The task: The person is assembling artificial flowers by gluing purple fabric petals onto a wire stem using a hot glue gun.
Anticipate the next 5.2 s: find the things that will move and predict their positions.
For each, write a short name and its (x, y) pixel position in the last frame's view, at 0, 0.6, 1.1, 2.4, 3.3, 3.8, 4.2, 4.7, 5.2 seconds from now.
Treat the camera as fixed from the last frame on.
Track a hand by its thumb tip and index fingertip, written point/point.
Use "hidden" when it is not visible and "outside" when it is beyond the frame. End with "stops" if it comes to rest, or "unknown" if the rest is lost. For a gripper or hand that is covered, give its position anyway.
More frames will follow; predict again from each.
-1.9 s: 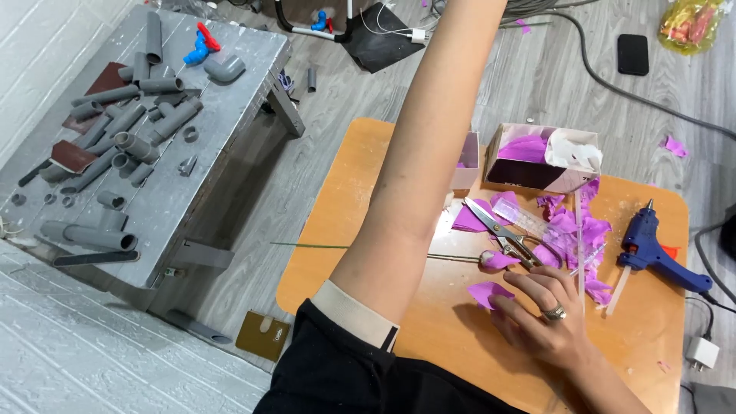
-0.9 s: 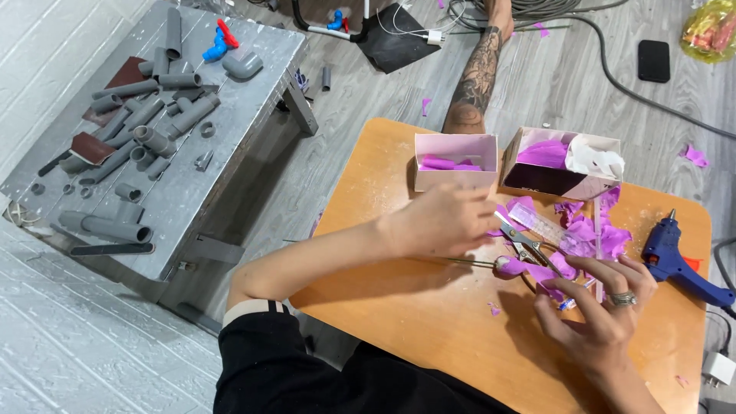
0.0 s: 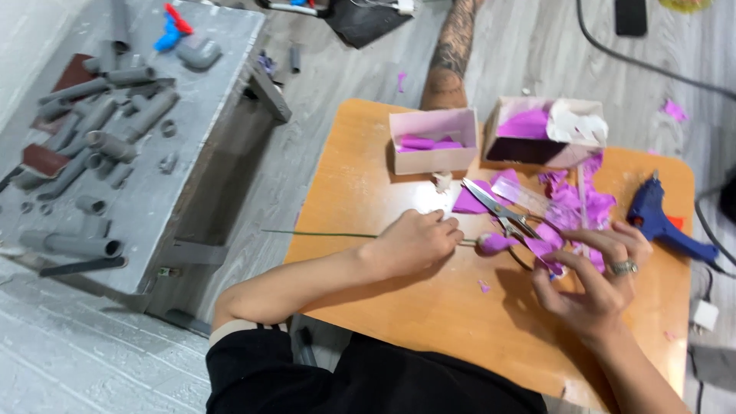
green wire stem with purple bud: (485, 244) (499, 224) (503, 221) (503, 237) (488, 232) (490, 225) (501, 237) (500, 233) (509, 234)
purple fabric petal: (543, 252) (551, 247) (526, 255) (514, 254) (507, 239) (507, 233) (517, 243) stops
left hand: (439, 236)/(444, 241) (449, 219)/(445, 229) (465, 229)/(476, 228) (471, 246)/(509, 225) (485, 246)/(489, 220) (484, 239)/(490, 212) (490, 246)/(504, 227) (491, 241)/(502, 228) (488, 238)/(507, 232)
right hand: (544, 258)/(550, 260) (554, 252)/(556, 256) (524, 258)/(528, 259) (506, 265)/(514, 260) (513, 253)/(548, 231) (496, 267)/(498, 248) (497, 259)/(499, 240) (501, 252)/(503, 236) (500, 252)/(504, 237)

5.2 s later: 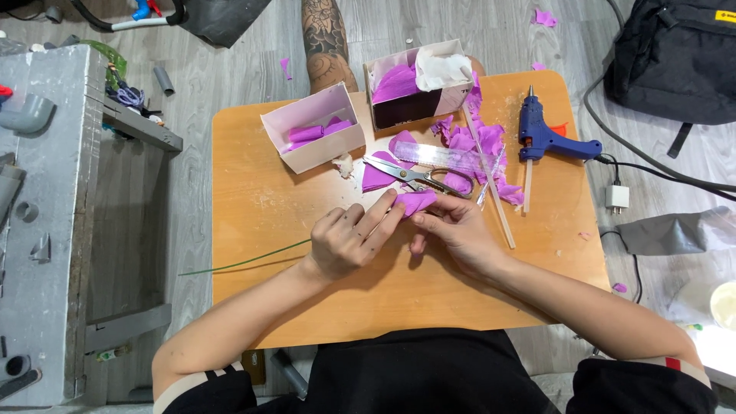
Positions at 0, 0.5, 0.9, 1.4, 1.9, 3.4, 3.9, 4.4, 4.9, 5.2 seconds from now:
green wire stem with purple bud: (401, 205) (402, 206) (399, 212) (400, 218) (400, 224) (387, 242) stops
purple fabric petal: (419, 202) (418, 204) (416, 209) (417, 218) (416, 224) (406, 242) stops
left hand: (385, 215)/(401, 203) (397, 218)/(406, 204) (401, 225)/(408, 213) (404, 234)/(407, 220) (402, 232)/(401, 227) (399, 258)/(397, 219) stops
right hand: (408, 220)/(407, 204) (407, 225)/(406, 211) (407, 231)/(406, 208) (411, 237)/(407, 204) (405, 243)/(402, 214) (398, 251)/(396, 230) (402, 248)/(401, 223) (399, 253)/(400, 234) (397, 253)/(397, 232) (399, 252)/(397, 223)

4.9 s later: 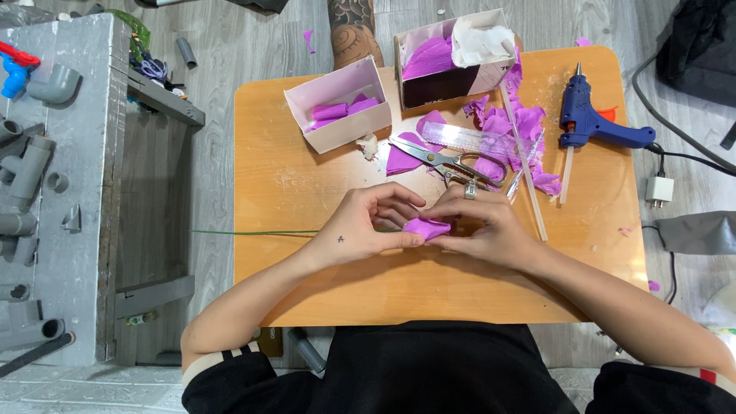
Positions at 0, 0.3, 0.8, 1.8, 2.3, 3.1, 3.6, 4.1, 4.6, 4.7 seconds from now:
green wire stem with purple bud: (409, 228) (411, 227) (400, 201) (404, 203) (396, 207) (398, 216) (400, 216) (398, 215) (404, 221) (404, 220)
purple fabric petal: (429, 229) (432, 229) (418, 199) (419, 202) (415, 207) (419, 216) (419, 216) (419, 214) (424, 221) (423, 220)
left hand: (422, 243)/(423, 202) (424, 244)/(424, 201) (416, 220)/(404, 171) (401, 216)/(406, 215) (409, 226)/(405, 185) (412, 232)/(412, 197) (414, 236)/(415, 198) (412, 234)/(413, 198) (413, 238)/(414, 185) (412, 236)/(412, 183)
right hand: (422, 241)/(423, 219) (424, 240)/(425, 210) (445, 216)/(449, 177) (444, 216)/(445, 178) (445, 218)/(445, 177) (440, 222)/(438, 175) (440, 226)/(434, 183) (440, 229)/(434, 190) (448, 219)/(443, 191) (449, 219)/(444, 198)

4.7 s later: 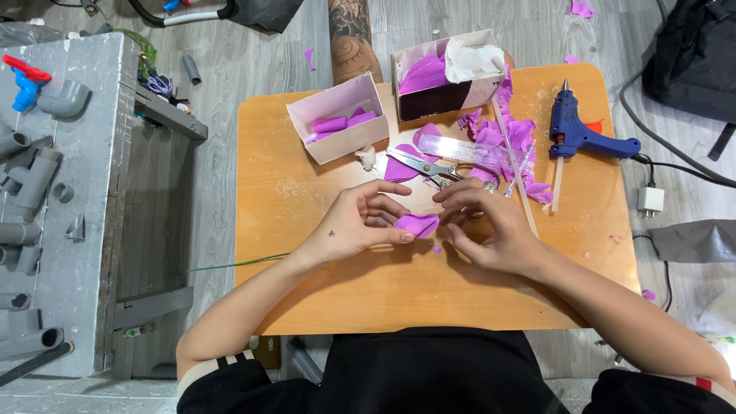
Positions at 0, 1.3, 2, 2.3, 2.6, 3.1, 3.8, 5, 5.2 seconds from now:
green wire stem with purple bud: (401, 225) (405, 226) (410, 235) (414, 237) (416, 236) (422, 242) (428, 245) (414, 225) (411, 221)
purple fabric petal: (420, 225) (424, 226) (429, 229) (433, 225) (435, 222) (441, 220) (443, 221) (434, 220) (431, 219)
left hand: (409, 241)/(409, 190) (417, 246)/(406, 178) (421, 245)/(413, 231) (423, 246)/(425, 234) (422, 245)/(423, 234) (427, 248)/(432, 234) (432, 251)/(433, 249) (423, 233)/(420, 219) (421, 232)/(420, 201)
right hand: (445, 225)/(439, 204) (445, 221)/(440, 187) (446, 217)/(440, 189) (447, 216)/(443, 188) (450, 214)/(449, 187) (453, 209)/(454, 180) (449, 209)/(450, 181) (450, 217)/(453, 190) (454, 222)/(447, 203)

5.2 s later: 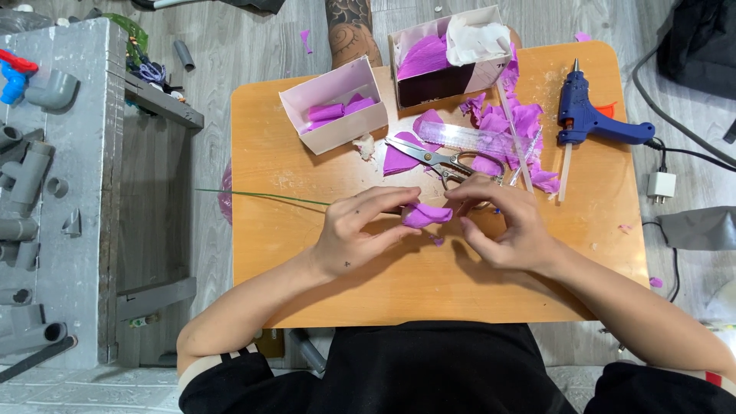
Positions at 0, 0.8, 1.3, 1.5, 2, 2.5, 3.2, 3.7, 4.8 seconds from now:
green wire stem with purple bud: (409, 216) (407, 217) (407, 222) (407, 223) (409, 224) (408, 223) (402, 221) (398, 263) (398, 263)
purple fabric petal: (430, 214) (425, 219) (420, 222) (420, 223) (419, 227) (418, 226) (447, 206) (423, 222) (407, 198)
left hand: (420, 228)/(419, 196) (417, 235)/(414, 182) (417, 239)/(416, 187) (417, 240)/(416, 186) (415, 243)/(416, 191) (410, 243)/(408, 190) (411, 220)/(410, 188) (412, 222)/(413, 190) (395, 193)/(408, 182)
right hand: (455, 216)/(448, 197) (439, 222)/(432, 216) (431, 226)/(428, 223) (430, 227)/(429, 225) (427, 234)/(426, 229) (431, 232)/(430, 224) (458, 213)/(461, 197) (437, 243)/(430, 191) (454, 193)/(458, 168)

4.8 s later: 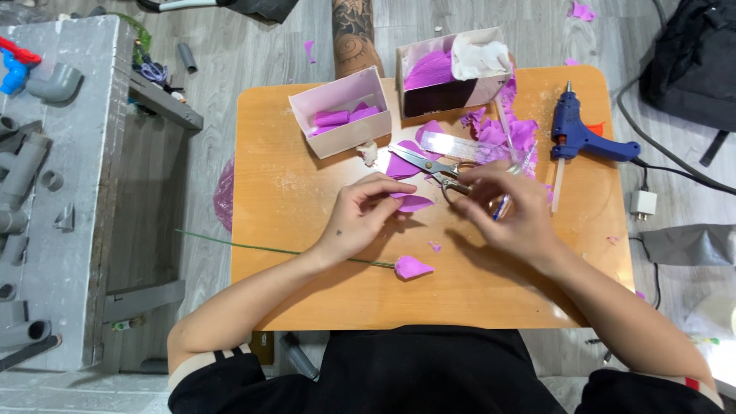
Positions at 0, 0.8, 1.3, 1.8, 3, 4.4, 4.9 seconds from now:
purple fabric petal: (412, 202) (408, 192) (406, 183) (407, 186) (407, 187) (407, 185) (427, 226)
blue hot glue gun: (573, 133) (574, 123) (499, 222) (478, 221) (478, 220) (572, 147) (568, 158)
left hand: (400, 198)/(414, 187) (392, 188)/(396, 178) (390, 185)/(390, 177) (391, 188)/(389, 176) (391, 189)/(389, 179) (389, 187)/(388, 178) (413, 219)/(417, 209)
right hand: (458, 198)/(462, 175) (596, 155)/(599, 124) (503, 208)/(495, 193) (478, 225)/(487, 203) (485, 227)/(493, 207) (592, 177)/(602, 155) (445, 228)/(449, 193)

